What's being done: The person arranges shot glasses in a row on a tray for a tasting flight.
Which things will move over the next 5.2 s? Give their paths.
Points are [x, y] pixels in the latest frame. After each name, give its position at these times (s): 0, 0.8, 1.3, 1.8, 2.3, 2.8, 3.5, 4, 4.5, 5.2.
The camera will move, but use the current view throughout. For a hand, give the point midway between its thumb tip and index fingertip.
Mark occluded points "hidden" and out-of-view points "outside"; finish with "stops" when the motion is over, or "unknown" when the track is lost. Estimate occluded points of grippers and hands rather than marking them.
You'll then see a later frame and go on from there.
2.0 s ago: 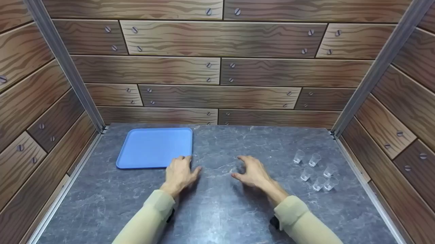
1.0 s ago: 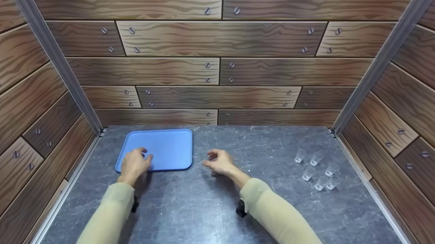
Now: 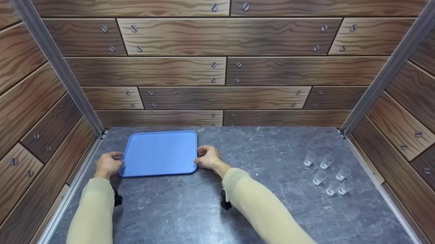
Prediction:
blue plastic tray: [160, 153] [160, 153] [161, 154] [170, 156] [189, 161] [214, 173] [234, 194] stops
left hand: [132, 160] [130, 162] [131, 163] [141, 166] [158, 170] [182, 181] [200, 202] stops
right hand: [203, 159] [202, 160] [203, 161] [213, 162] [234, 167] [259, 180] [282, 202] [283, 205] [284, 203] [306, 167]

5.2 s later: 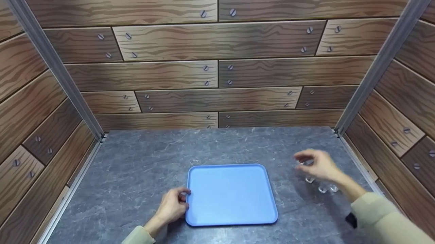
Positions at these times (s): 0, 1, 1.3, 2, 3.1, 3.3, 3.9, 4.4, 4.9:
clear shot glass: [302, 161] [303, 157] [303, 158] [294, 153] [233, 168] [220, 170] [201, 172] stops
right hand: [298, 165] [306, 157] [306, 156] [298, 152] [238, 167] [224, 169] [205, 169] [204, 171] [214, 169]

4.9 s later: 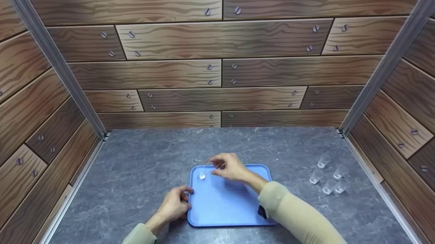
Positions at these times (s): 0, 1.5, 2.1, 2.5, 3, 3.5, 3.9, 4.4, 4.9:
clear shot glass: [324, 161] [324, 161] [324, 161] [323, 161] [322, 160] [309, 150] [287, 149] [259, 154] [234, 160]
right hand: [217, 169] [317, 156] [326, 160] [326, 161] [326, 159] [312, 149] [291, 149] [263, 154] [238, 160]

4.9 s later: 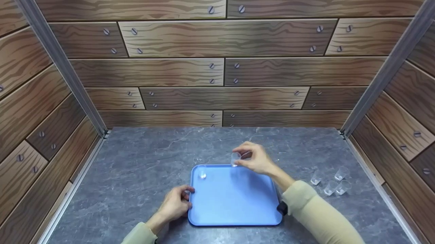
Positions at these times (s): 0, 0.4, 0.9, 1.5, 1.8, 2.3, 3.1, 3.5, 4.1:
clear shot glass: [235, 159] [220, 168] [214, 171] stops
right hand: [240, 160] [224, 167] [218, 170] [220, 170] [231, 170] [255, 169] [305, 170] [318, 175] [319, 177]

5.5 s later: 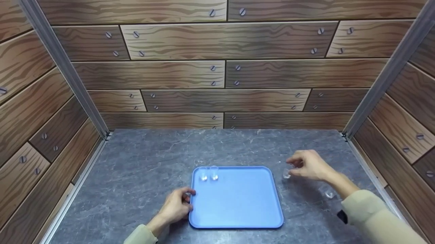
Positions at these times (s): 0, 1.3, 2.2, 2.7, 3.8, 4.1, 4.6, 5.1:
clear shot glass: [287, 171] [229, 172] [225, 173] stops
right hand: [291, 169] [233, 171] [231, 172] [248, 170] [315, 165] [335, 168] [346, 174] [346, 175]

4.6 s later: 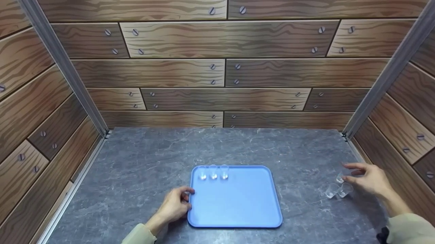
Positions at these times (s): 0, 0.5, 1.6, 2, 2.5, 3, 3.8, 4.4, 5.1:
clear shot glass: [343, 176] [342, 177] [317, 164] [291, 162] [263, 164] [240, 171] [235, 172] stops
right hand: [346, 174] [346, 175] [322, 163] [296, 162] [268, 163] [245, 168] [239, 170] [254, 172] [291, 171]

